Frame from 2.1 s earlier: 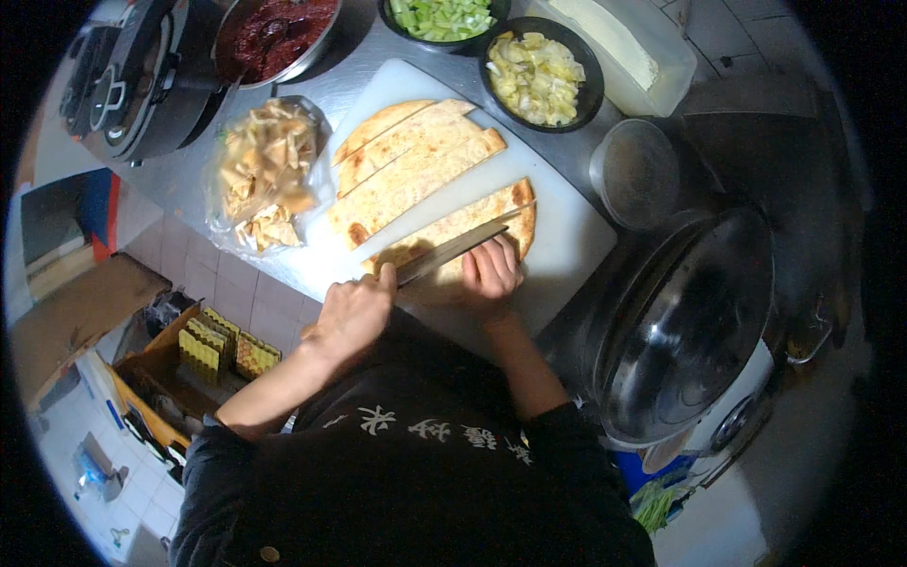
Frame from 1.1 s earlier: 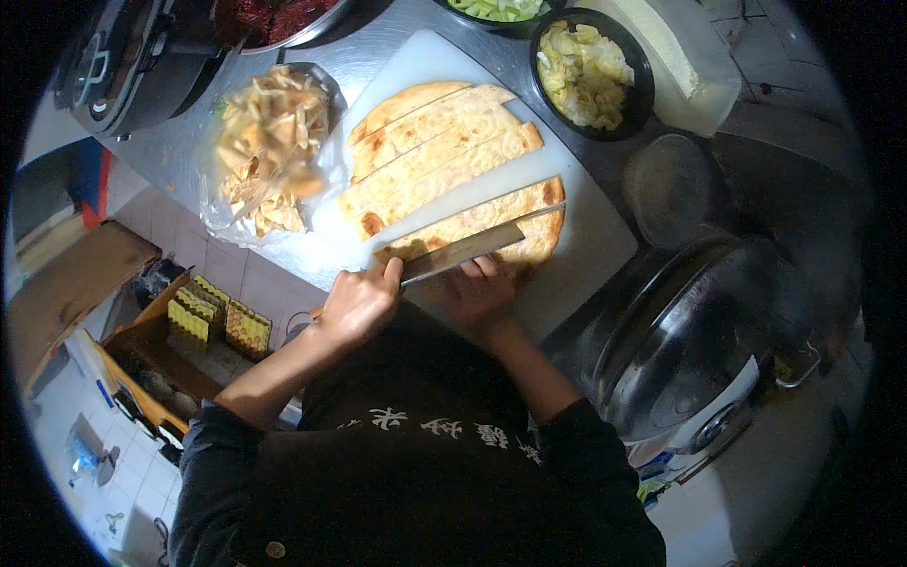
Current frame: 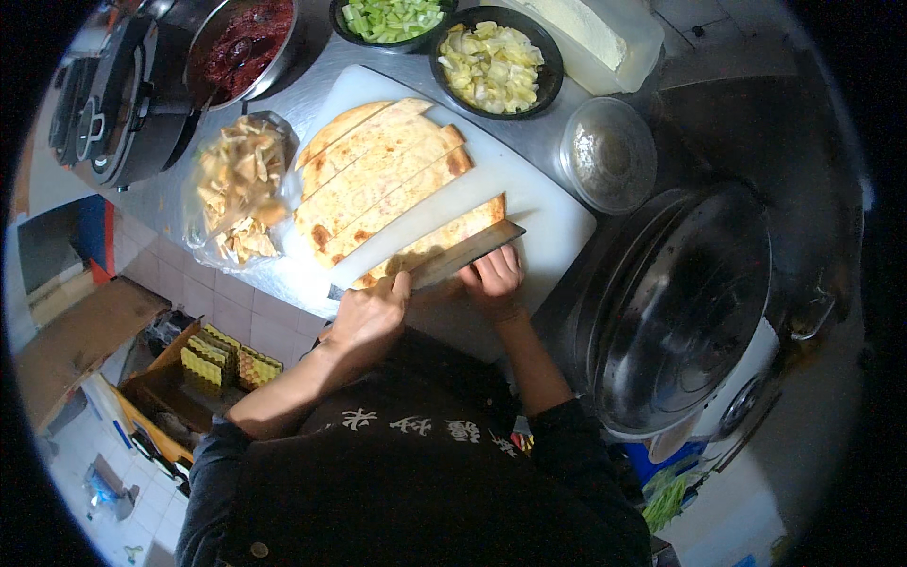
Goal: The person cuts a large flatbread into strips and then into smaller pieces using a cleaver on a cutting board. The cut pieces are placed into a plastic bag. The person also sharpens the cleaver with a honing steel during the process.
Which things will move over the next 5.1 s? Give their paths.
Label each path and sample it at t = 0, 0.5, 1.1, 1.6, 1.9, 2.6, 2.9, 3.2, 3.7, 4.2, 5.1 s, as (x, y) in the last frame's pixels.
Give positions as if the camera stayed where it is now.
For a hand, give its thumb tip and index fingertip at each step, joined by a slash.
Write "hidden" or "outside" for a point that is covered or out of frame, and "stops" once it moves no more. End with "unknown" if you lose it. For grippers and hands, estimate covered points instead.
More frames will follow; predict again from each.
steel cleaver: (465, 254) (475, 248) (463, 253) (470, 252) (482, 239) (425, 276) (427, 256) (427, 255) (462, 285) (477, 267) (469, 276)
long flatbread strip: hidden hidden hidden hidden hidden (436, 243) (432, 230) (417, 216) stops
left hand: (393, 288)/(395, 280) (384, 283)/(403, 256) (384, 281)/(399, 258) (401, 288)/(405, 275) (410, 273)/(415, 260) (346, 306)/(360, 291) (348, 290)/(364, 272) (360, 292)/(362, 282) (388, 322)/(390, 319) (396, 300)/(407, 284) (397, 313)/(399, 308)
right hand: (465, 257)/(467, 246) (452, 268)/(463, 256) (434, 287)/(438, 271) (429, 294)/(432, 278) (420, 306)/(423, 285) (418, 309)/(418, 293) (421, 306)/(420, 291) (422, 306)/(421, 288) (451, 296)/(459, 280) (445, 299)/(455, 285) (446, 311)/(445, 299)

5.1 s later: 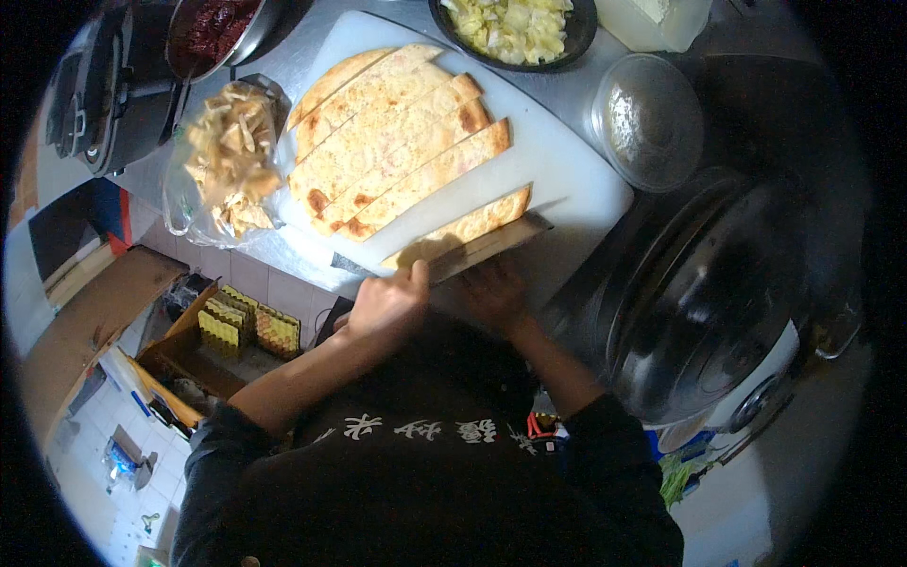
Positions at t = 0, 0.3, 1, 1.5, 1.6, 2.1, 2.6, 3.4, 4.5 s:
steel cleaver: (488, 245) (503, 234) (481, 231) (406, 166) (411, 181) (419, 199) (427, 231) (444, 219) (452, 257)
flatbread section: (471, 230) (479, 221) (487, 235) (460, 212) (456, 212) (457, 227) (460, 231) (452, 227) (454, 234)
long flatbread strip: (428, 177) (428, 177) (428, 177) (415, 139) (414, 146) stops
narrow flatbread strip: hidden hidden (480, 214) (424, 159) (425, 173) (425, 183) stops
short flatbread strip: hidden hidden (419, 226) (354, 181) (350, 186) stops
left hand: (407, 284)/(408, 279) (417, 262)/(425, 251) (401, 264)/(412, 238) (339, 218)/(336, 199) (346, 227)/(336, 218) (355, 245)/(363, 218) (348, 281)/(351, 266) (372, 269)/(372, 256) (378, 296)/(377, 292)
right hand: (462, 280)/(461, 268) (460, 272)/(465, 264) (462, 271)/(463, 257) (454, 236)/(458, 215) (449, 234)/(457, 212) (449, 246)/(455, 229) (448, 252)/(445, 240) (455, 256)/(448, 241) (473, 266)/(472, 255)

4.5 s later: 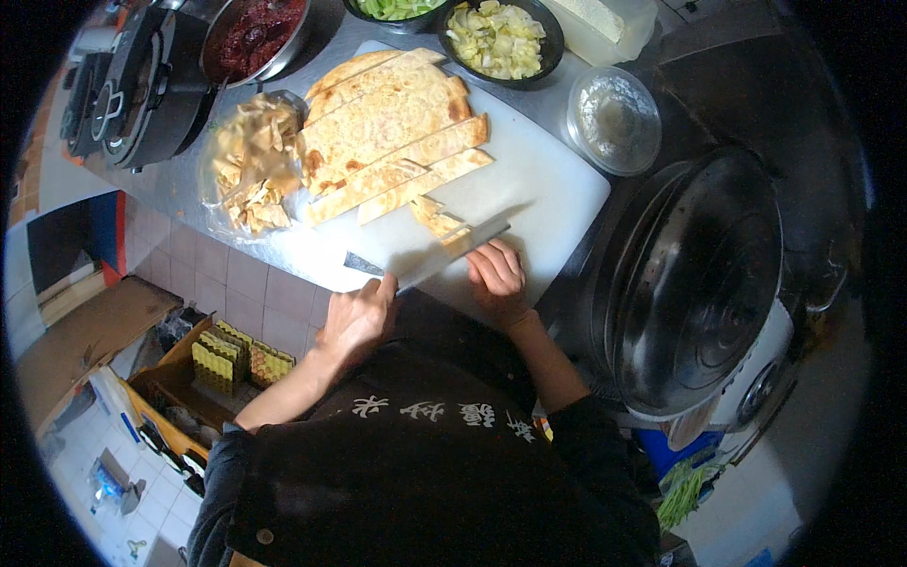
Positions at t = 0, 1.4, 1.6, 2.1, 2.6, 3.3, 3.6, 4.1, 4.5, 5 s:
steel cleaver: (453, 252) (455, 231) (454, 238) (462, 259) (446, 279) (464, 262) (459, 250) (484, 285) (490, 260) (355, 259)
flatbread section: (453, 235) (479, 254) (478, 259) (480, 261) (466, 266) (469, 272) (454, 252) (454, 252) (454, 252) (418, 224)
left hand: (386, 292)/(385, 286) (408, 275)/(395, 274) (406, 279)/(393, 277) (410, 298)/(400, 292) (387, 318)/(381, 310) (403, 304)/(394, 298) (410, 297)/(398, 293) (413, 312)/(417, 299) (433, 296)/(430, 282) (356, 304)/(349, 319)
right hand: (472, 262)/(471, 253) (489, 270)/(496, 245) (482, 273)/(492, 252) (499, 275)/(510, 259) (472, 284)/(477, 280) (469, 287)/(479, 276) (510, 254)/(535, 238) (508, 288)/(512, 282) (520, 270)/(530, 260) (417, 232)/(423, 204)

